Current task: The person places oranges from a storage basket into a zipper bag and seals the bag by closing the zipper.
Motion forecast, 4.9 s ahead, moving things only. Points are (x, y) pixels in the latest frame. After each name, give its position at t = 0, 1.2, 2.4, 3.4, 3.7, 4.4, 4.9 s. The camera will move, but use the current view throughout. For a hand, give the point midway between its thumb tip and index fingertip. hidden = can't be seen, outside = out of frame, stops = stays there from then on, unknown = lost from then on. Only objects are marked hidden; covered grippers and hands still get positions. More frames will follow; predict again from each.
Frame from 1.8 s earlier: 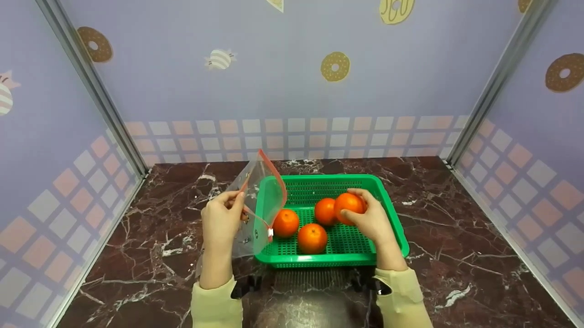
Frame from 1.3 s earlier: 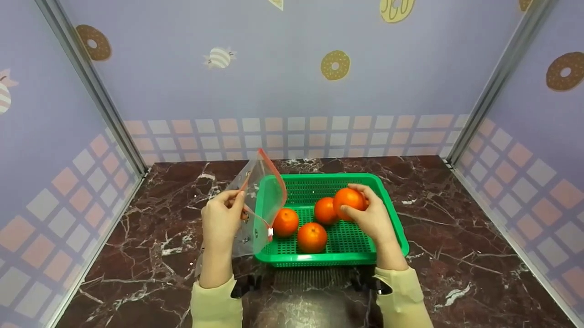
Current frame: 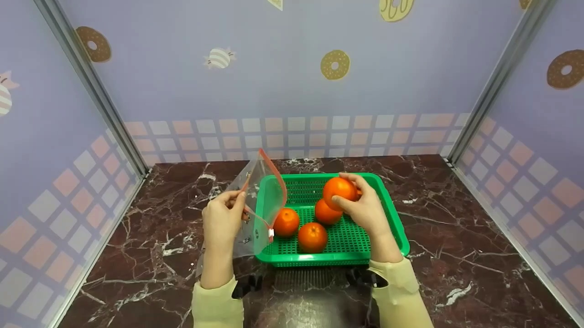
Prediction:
orange: (339, 193) (327, 187) (314, 185) (296, 184) (291, 186) (279, 187) (270, 190)
right hand: (334, 182) (320, 177) (306, 174) (287, 173) (281, 175) (270, 176) (261, 179)

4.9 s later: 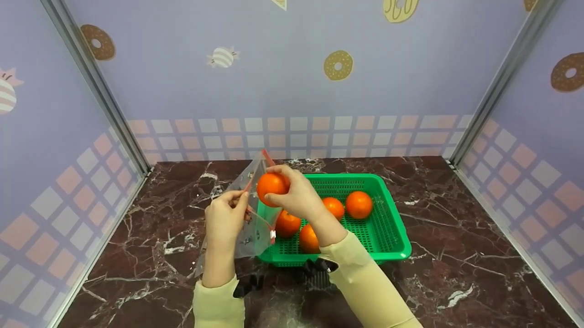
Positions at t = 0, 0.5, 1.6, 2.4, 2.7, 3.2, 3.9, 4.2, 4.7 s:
clear zipper bag with red seal: (255, 210) (254, 211) (254, 211) (255, 209) (254, 204) stops
orange: (272, 190) (270, 189) (267, 201) (261, 208) (256, 208) (245, 209) (234, 219) (230, 230) (231, 232)
left hand: (245, 189) (246, 190) (246, 189) (243, 188) (237, 186) (227, 182) (225, 181) (225, 181) (230, 182)
right hand: (264, 179) (261, 179) (261, 185) (284, 188) (281, 184) (279, 177) stops

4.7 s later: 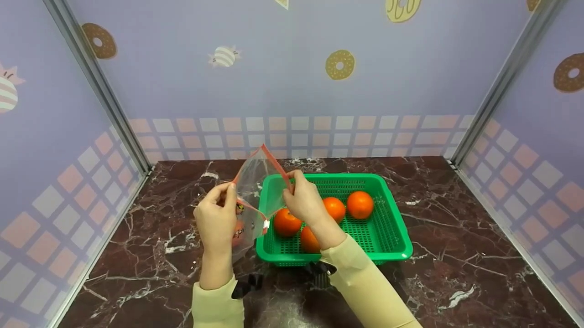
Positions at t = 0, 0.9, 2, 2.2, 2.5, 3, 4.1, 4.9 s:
right hand: (282, 179) (290, 179) (298, 197) (297, 202) (297, 208) (297, 219) (301, 230) (302, 226)

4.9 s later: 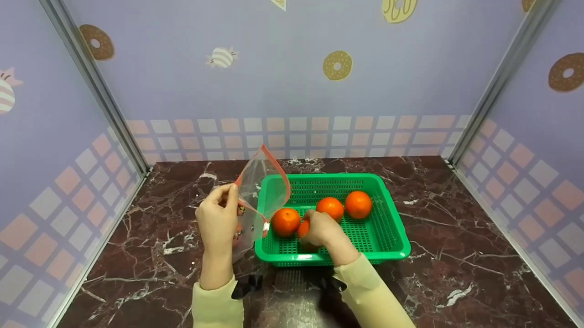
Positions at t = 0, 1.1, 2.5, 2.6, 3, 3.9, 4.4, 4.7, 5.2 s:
orange: (308, 233) (309, 218) (311, 198) (311, 196) (313, 194) (312, 191) (310, 186) (308, 184) (304, 181)
right hand: (301, 226) (301, 210) (304, 188) (305, 187) (307, 184) (308, 180) (306, 175) (304, 173) (298, 170)

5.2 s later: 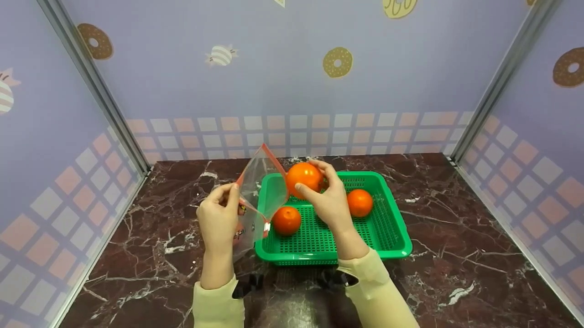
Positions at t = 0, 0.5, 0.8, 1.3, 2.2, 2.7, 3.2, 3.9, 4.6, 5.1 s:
orange: (304, 180) (296, 178) (290, 179) (282, 184) (274, 190) (273, 191) (240, 214) (236, 217) hidden hidden
right hand: (299, 169) (290, 167) (284, 168) (274, 172) (265, 180) (265, 181) (264, 182) (268, 181) (276, 177) (283, 172)

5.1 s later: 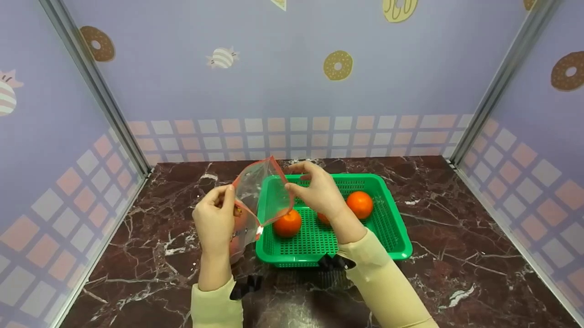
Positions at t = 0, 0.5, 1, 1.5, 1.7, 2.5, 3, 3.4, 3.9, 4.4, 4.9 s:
orange: (287, 223) (287, 223) (287, 223) (287, 223) (287, 223) (287, 223) (287, 223) (287, 223) (287, 223) (289, 217) (290, 210)
right hand: (284, 174) (292, 170) (289, 176) (282, 185) (280, 190) (274, 206) (274, 215) (275, 218) (277, 217) (279, 212) (281, 204)

